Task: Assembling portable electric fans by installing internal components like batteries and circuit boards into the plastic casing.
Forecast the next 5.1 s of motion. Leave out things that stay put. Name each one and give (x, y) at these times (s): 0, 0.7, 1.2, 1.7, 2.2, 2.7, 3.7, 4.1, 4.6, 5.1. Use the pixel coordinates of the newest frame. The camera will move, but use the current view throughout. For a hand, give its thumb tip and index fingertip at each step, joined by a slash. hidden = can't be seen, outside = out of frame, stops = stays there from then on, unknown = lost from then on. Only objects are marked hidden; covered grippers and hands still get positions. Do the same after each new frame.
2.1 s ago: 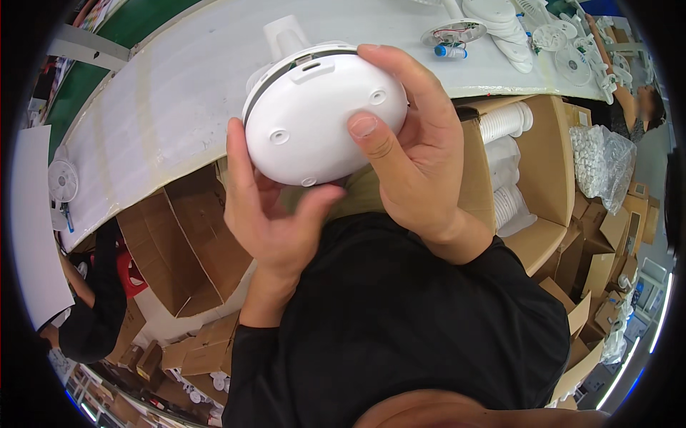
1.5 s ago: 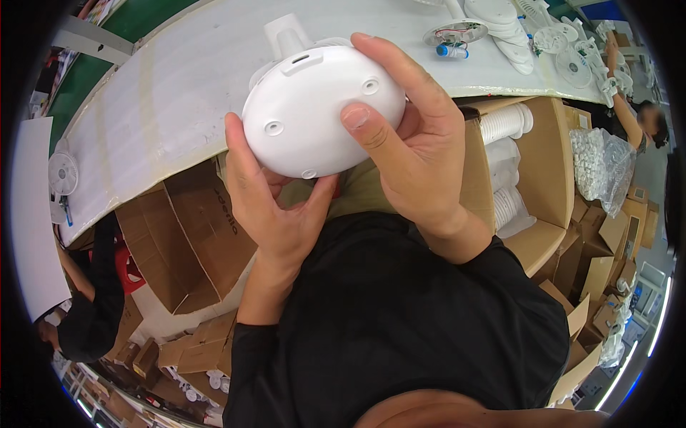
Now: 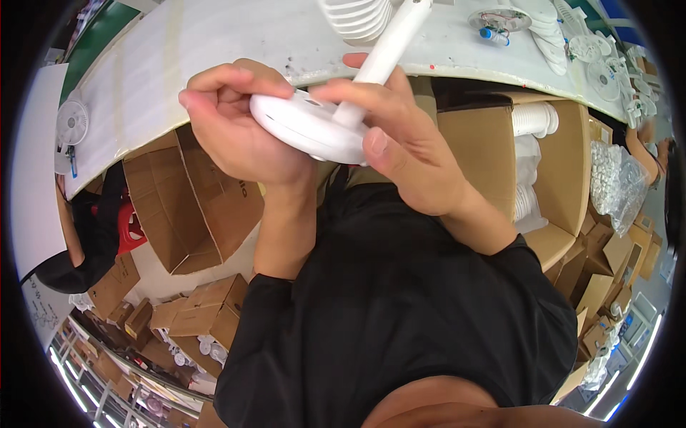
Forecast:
white portable fan: (354, 80) (348, 81) (349, 87) (350, 87) (397, 93) (400, 101) outside outside stops
white portable fan: hidden hidden hidden hidden hidden hidden (608, 38) (608, 38) (608, 38) (569, 37)
white round base cover: (303, 139) hidden hidden hidden hidden hidden outside outside stops
blue cylindrical battery: hidden hidden hidden hidden hidden hidden (604, 54) (604, 54) (594, 60) (582, 68)
left hand: (174, 111)/(257, 83) (162, 161)/(259, 132) (174, 191)/(273, 177) (167, 227)/(270, 188) (165, 270)/(263, 189) (214, 157)/(261, 158) (308, 29)/(308, 22) (298, 30)/(294, 24) (187, 146)/(185, 140) (146, 192)/(149, 186)
right hand: (340, 156)/(321, 97) (306, 180)/(280, 98) (300, 214)/(263, 121) (306, 245)/(257, 126) (328, 270)/(253, 112) (324, 257)/(250, 134) outside (610, 64)/(612, 59) (591, 38)/(598, 27) (579, 59)/(586, 50)

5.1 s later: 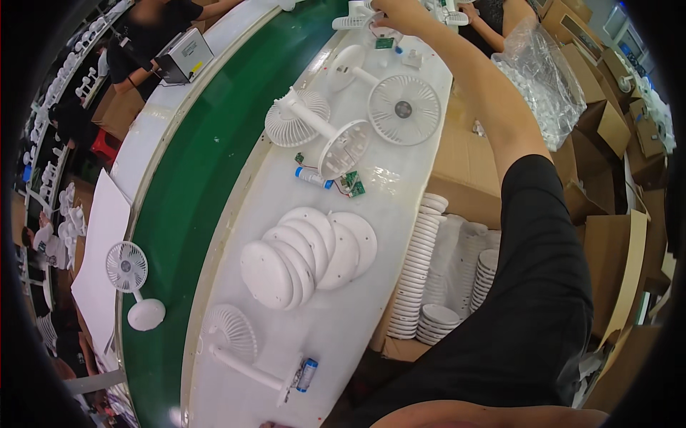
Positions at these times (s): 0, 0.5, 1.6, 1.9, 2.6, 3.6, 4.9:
white portable fan: (364, 18) (365, 9) (242, 275) (263, 269) (262, 285) (224, 305) (225, 335)
blue cylindrical battery: (397, 20) (402, 45) (308, 277) (325, 272) (329, 290) (287, 265) (226, 320)
left hand: (272, 420)/(270, 416) (264, 369)/(257, 363) (260, 322)/(214, 314) (287, 315)/(231, 316) (282, 308)/(252, 305) (227, 342)/(214, 340) (228, 358)/(221, 360)
right hand: (386, 24)/(378, 12) outside (244, 273)/(240, 259) (280, 282)/(262, 277) (266, 311)/(261, 301) (293, 300)/(264, 288) (240, 292)/(216, 281)

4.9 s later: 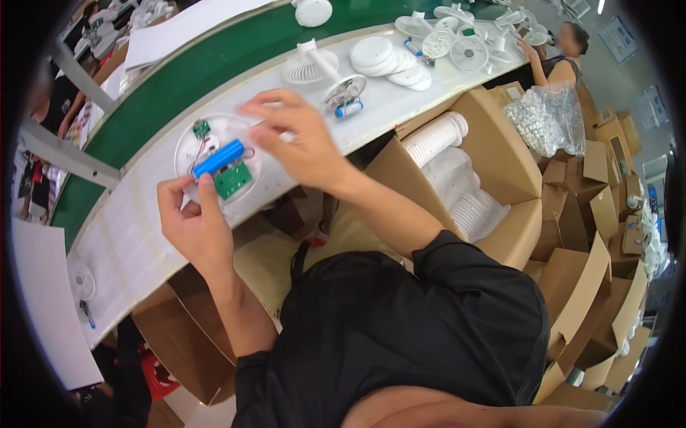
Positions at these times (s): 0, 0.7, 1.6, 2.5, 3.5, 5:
white portable fan: (218, 158) (233, 172) (247, 160) (269, 186) (287, 188) (318, 197)
white round base cover: (370, 51) (370, 70) (265, 167) (271, 195) (262, 238) (272, 266)
blue cylindrical battery: (219, 159) (232, 172) hidden hidden hidden hidden
left hand: (202, 181)/(193, 180) (211, 200)/(207, 188) (240, 201)/(208, 180) (276, 235)/(235, 210) (175, 233)/(225, 212) (197, 241)/(251, 230)
right hand: (261, 130)/(251, 110) (365, 72)/(364, 54) (292, 146)/(284, 103) (299, 197)/(289, 135) (289, 235)/(249, 188) (295, 275)/(251, 201)

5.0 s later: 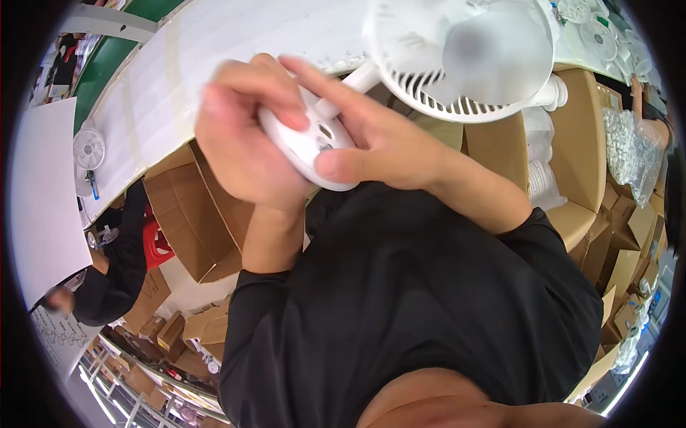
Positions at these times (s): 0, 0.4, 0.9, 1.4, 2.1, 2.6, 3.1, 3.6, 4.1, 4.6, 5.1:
white portable fan: (381, 86) (411, 104) (423, 134) (361, 48) outside hidden hidden hidden hidden hidden hidden
white portable fan: (598, 41) (598, 41) (598, 41) (598, 41) (598, 41) (598, 41) (600, 23) (589, 19) (462, 33) outside (371, 16)
white round base cover: (292, 153) (291, 160) (316, 176) (236, 100) outside hidden hidden hidden hidden hidden hidden
blue cylindrical battery: hidden hidden hidden hidden hidden hidden hidden outside (409, 118) (381, 26) (375, 48)
left hand: (198, 103)/(277, 99) (184, 92)/(279, 62) (201, 144)/(317, 82) (225, 78)/(267, 54) (317, 52)/(321, 48) (316, 50)/(318, 45) unknown
right hand: (317, 173)/(292, 67) (331, 200)/(297, 47) (349, 216)/(342, 52) (316, 140)/(269, 65) outside (578, 13)/(588, 16) (599, 32)/(602, 37) (595, 59)/(593, 50) (471, 9)/outside (407, 45)/(394, 18) (380, 39)/(373, 25)

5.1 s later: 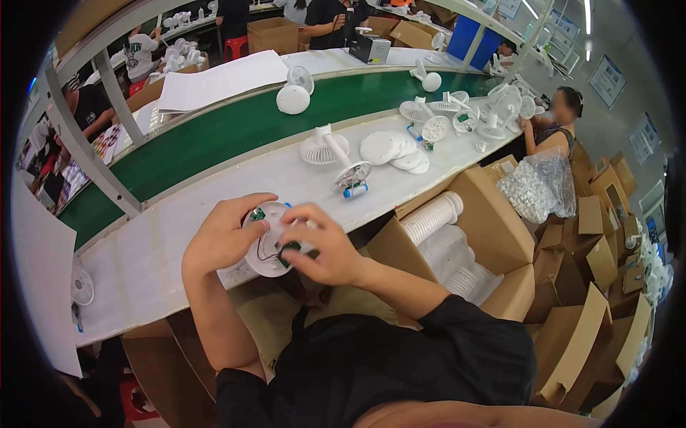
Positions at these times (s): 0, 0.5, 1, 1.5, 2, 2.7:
white portable fan: (273, 240) (248, 250) (234, 246) (256, 240) (251, 231) (251, 230)
blue cylindrical battery: (277, 274) (280, 284) (275, 281) (294, 273) (288, 268) (264, 230)
left hand: (256, 225)/(271, 198) (241, 266)/(219, 237) (245, 249)/(216, 232) (246, 242)/(229, 222) (226, 241)/(227, 231) (236, 247)/(231, 235)
right hand: (285, 257)/(275, 250) (271, 256)/(271, 244) (254, 230)/(244, 215) (254, 222)/(244, 221) (300, 226)/(296, 205) (276, 228)/(269, 214)

